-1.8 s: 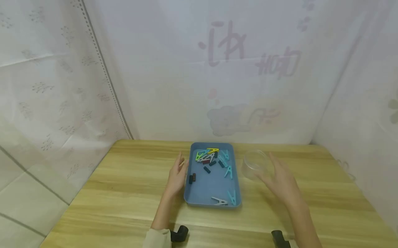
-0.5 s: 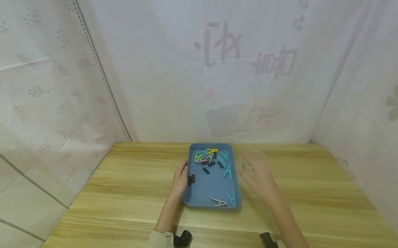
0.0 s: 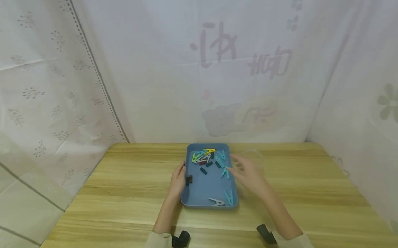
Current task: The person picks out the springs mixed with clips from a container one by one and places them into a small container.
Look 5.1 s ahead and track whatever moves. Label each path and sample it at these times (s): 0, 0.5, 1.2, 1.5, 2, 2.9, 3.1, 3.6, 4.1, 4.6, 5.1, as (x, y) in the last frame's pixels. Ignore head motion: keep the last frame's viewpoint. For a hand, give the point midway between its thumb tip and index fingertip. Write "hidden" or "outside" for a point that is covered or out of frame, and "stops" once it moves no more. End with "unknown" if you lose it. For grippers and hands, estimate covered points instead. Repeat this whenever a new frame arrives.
dark green spring: (204, 171) (204, 171) (204, 171) (204, 171) (204, 171) (204, 171) (203, 171) (206, 169) (205, 167) (206, 163) (210, 157)
right hand: (236, 162) (225, 164) (216, 168) (215, 172) (213, 173) (210, 172) (210, 173) (210, 171) (212, 170) (213, 164) (217, 159)

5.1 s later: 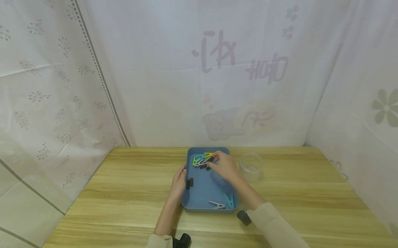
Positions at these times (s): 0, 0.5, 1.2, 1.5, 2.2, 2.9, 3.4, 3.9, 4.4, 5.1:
dark green spring: (210, 160) (215, 156) (229, 151) (235, 150) (246, 149) (252, 152) (255, 154) (255, 159) (256, 162) (256, 163)
right hand: (217, 161) (221, 157) (236, 152) (242, 151) (253, 151) (260, 152) (262, 155) (263, 161) (263, 163) (263, 164)

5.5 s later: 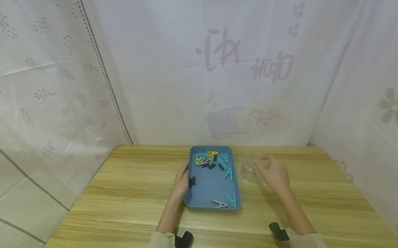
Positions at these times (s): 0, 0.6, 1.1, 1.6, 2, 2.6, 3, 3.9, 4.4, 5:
dark green spring: (256, 169) (252, 179) stops
right hand: (266, 160) (264, 157) (257, 154) (249, 153) (241, 155) (229, 160) (222, 164) (214, 172) (210, 177) (205, 182)

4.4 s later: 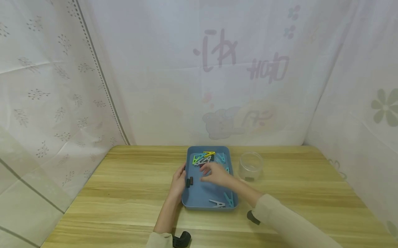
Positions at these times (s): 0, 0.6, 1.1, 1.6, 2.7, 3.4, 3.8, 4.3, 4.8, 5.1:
brown spring: (192, 180) (192, 180) (192, 180) (191, 181) (193, 176) (201, 172) (203, 169) (206, 164) (209, 160) (213, 157)
right hand: (207, 177) (202, 182) (200, 183) (198, 182) (200, 178) (207, 175) (209, 171) (211, 167) (215, 162) (219, 159)

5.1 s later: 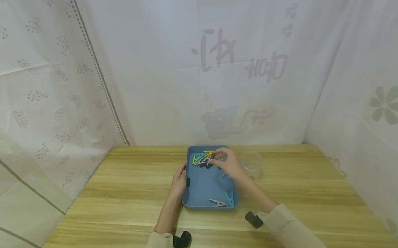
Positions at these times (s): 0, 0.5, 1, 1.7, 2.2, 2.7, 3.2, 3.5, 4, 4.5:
brown spring: (213, 156) (221, 153) (227, 151) (238, 151) (243, 151) (248, 152) (252, 153) (253, 154) (255, 156) (255, 159)
right hand: (219, 158) (226, 154) (234, 152) (244, 152) (249, 153) (254, 153) (257, 155) (260, 155) (261, 158) (262, 160)

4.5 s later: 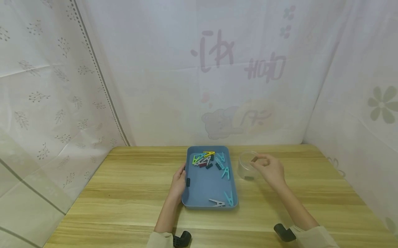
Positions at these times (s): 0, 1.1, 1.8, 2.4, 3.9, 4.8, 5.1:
brown spring: (254, 159) (255, 161) (241, 175) (241, 175) (241, 175) hidden hidden
right hand: (261, 160) (261, 163) (262, 159) (259, 154) (237, 153) (225, 159) (221, 161)

